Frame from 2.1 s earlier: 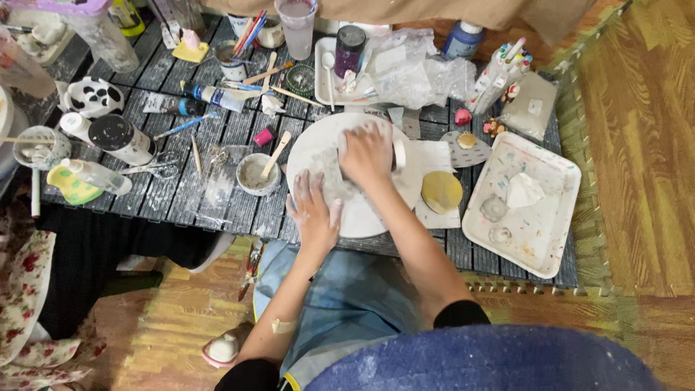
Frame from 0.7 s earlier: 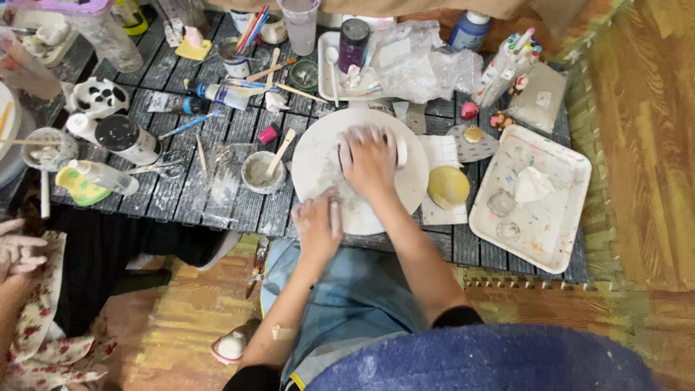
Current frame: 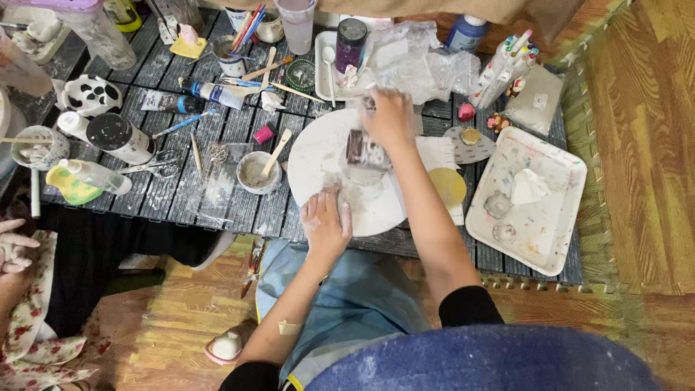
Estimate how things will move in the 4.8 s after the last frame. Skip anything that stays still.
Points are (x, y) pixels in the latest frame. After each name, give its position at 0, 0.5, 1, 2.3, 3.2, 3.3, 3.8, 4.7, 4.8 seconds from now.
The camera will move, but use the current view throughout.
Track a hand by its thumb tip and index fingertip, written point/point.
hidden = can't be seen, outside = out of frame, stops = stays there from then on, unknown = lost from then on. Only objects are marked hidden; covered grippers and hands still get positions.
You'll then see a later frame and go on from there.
dark brown paint jar with white lid: (375, 152) (372, 167) (372, 155) (379, 138) (376, 178) (379, 184) (373, 203) (362, 146) (366, 142)
left hand: (346, 204)/(337, 184) (348, 212)/(328, 186) (334, 187)/(319, 164) (350, 204)/(326, 171) (324, 184)/(312, 161) (334, 190)/(322, 166) (328, 195)/(314, 170) stops
right hand: (361, 101)/(370, 96) (356, 152)/(359, 137) (363, 115)/(370, 111) (377, 90)/(395, 67) (354, 172)/(354, 142) (353, 184)/(357, 158) (343, 221)/(334, 205) (340, 104)/(342, 98) (350, 84)/(355, 81)

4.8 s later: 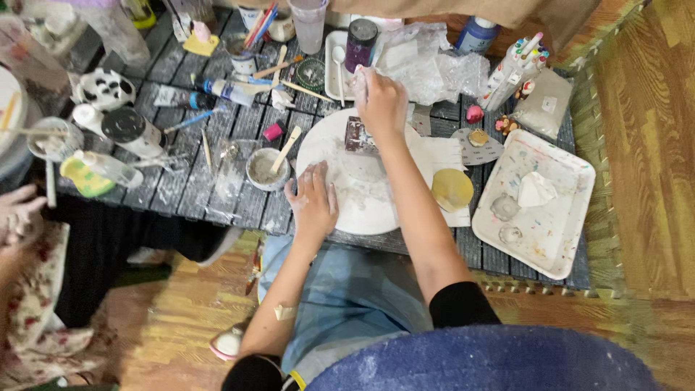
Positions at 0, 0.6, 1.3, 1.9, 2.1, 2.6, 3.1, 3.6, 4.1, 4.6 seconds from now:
dark brown paint jar with white lid: (372, 137) (386, 113) (418, 121) (423, 116) stops
lump of grey clay: (364, 166) (364, 166) (381, 157) (381, 152) (385, 149) (391, 150) (390, 150) (390, 150) (385, 152) (380, 155)
left hand: (331, 187)/(321, 163) (329, 165)/(323, 141) (394, 156)/(367, 133) (397, 170)/(386, 135) (395, 171)/(396, 148) (397, 169)/(398, 146) (396, 168)/(395, 143) (388, 179)/(377, 137) (388, 175)/(394, 157) (386, 174)/(389, 157)
right hand: (357, 78)/(362, 75) (375, 141)/(388, 96) (422, 110)/(435, 105) (429, 109)/(438, 103) stops

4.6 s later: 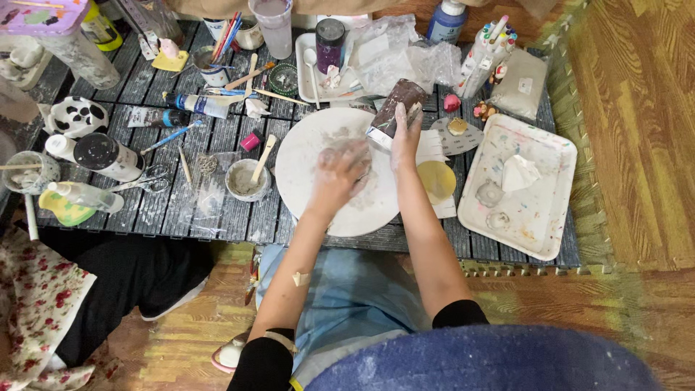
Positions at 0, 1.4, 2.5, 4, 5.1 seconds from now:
dark brown paint jar with white lid: (396, 113) (395, 116) (362, 143) (372, 148) (372, 148)
lump of grey clay: (349, 164) (307, 138) (296, 143) (307, 144) (310, 147)
left hand: (366, 176)/(366, 159) (288, 138)/(293, 134) (311, 155)/(275, 134) (300, 156)/(275, 130) (299, 156)/(281, 130)
right hand: (402, 107)/(413, 100) (401, 109)/(414, 103) (358, 168)/(365, 123) (400, 129)/(407, 120) (438, 132)/(450, 121)

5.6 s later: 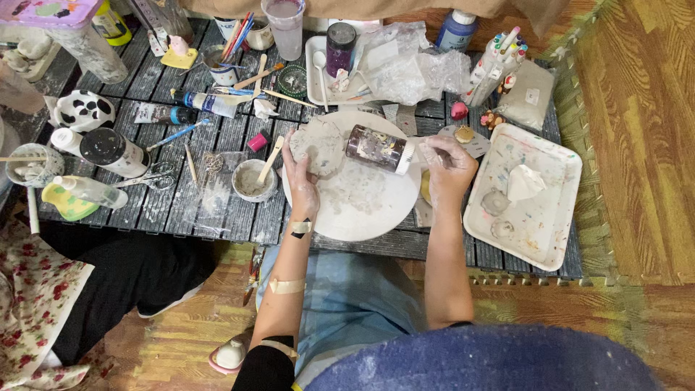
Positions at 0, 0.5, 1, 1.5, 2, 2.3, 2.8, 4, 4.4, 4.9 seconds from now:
left hand: (307, 156)/(291, 130) (306, 156)/(291, 131) (306, 156)/(292, 131) (306, 156)/(291, 130) (304, 156)/(289, 131) (304, 156)/(289, 131) (304, 156)/(290, 131) (315, 155)/(295, 132) (330, 163)/(298, 137) (330, 163)/(298, 138)
right hand: (423, 148)/(429, 144) (423, 148)/(436, 137) (422, 156)/(442, 145) (416, 165)/(437, 158) (402, 173)/(418, 174) (408, 171)/(410, 164) (421, 166)/(414, 155) (455, 182)/(454, 191) (437, 192)/(439, 186) (377, 163)/(392, 135)

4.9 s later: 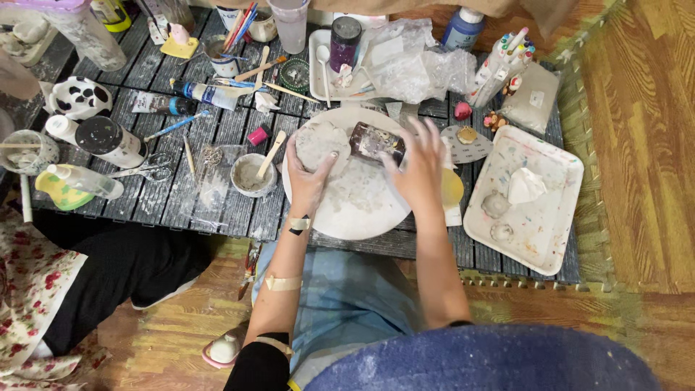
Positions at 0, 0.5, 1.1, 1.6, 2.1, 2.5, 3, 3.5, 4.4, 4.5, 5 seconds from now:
dark brown paint jar with white lid: (381, 146) (376, 146) (431, 107) (434, 104) (443, 103) stops
purple paint jar with black lid: (344, 45) (344, 45) (344, 45) (344, 45) (344, 45) (344, 45) (359, 8) (441, 100) (373, 136) (353, 155) (339, 167)
lump of grey clay: (323, 148) (317, 150) (349, 159) (341, 131) (347, 107) (338, 97) (341, 70) (356, 113) (360, 175) stops
left hand: (335, 158)/(303, 132) (321, 151)/(302, 132) (352, 164)/(342, 142) (344, 156)/(334, 139) (349, 144)/(332, 121) (358, 148)/(345, 119) (368, 144)/(351, 105) (355, 140)/(347, 127) (358, 205)/(343, 151) (352, 206)/(328, 152) (343, 211)/(305, 152)
right hand: (382, 159)/(397, 132) (363, 165)/(383, 124) (421, 134)/(436, 92) (439, 108)/(437, 86) (438, 92)/(430, 82) (385, 49)/(400, 14) outside (485, 56)/(440, 45) (362, 156)/(379, 104) (346, 175)/(350, 126) (326, 143)/(333, 146)

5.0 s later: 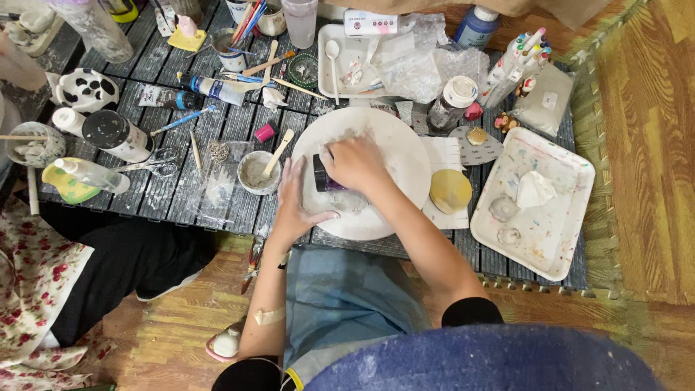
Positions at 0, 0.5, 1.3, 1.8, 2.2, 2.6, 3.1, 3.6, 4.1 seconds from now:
purple paint jar with black lid: (339, 172) (348, 205) (335, 182) (356, 159) (358, 178) (367, 202) (373, 220) (385, 158) (380, 194)
left hand: (340, 220)/(302, 159) (294, 198)/(300, 162) (291, 211)/(287, 165) (311, 230)/(315, 206) (327, 224)/(334, 222) (331, 219)/(326, 210) (332, 220)/(327, 210) (337, 223)/(331, 214) (326, 218)/(323, 206)
right hand: (323, 151)/(332, 153) (326, 217)/(321, 187) (314, 185)/(317, 159) (341, 135)/(345, 121) (343, 183)/(345, 159) (347, 184)/(354, 168) (352, 212)/(358, 193) (376, 103)/(382, 96) (374, 168)/(380, 154)

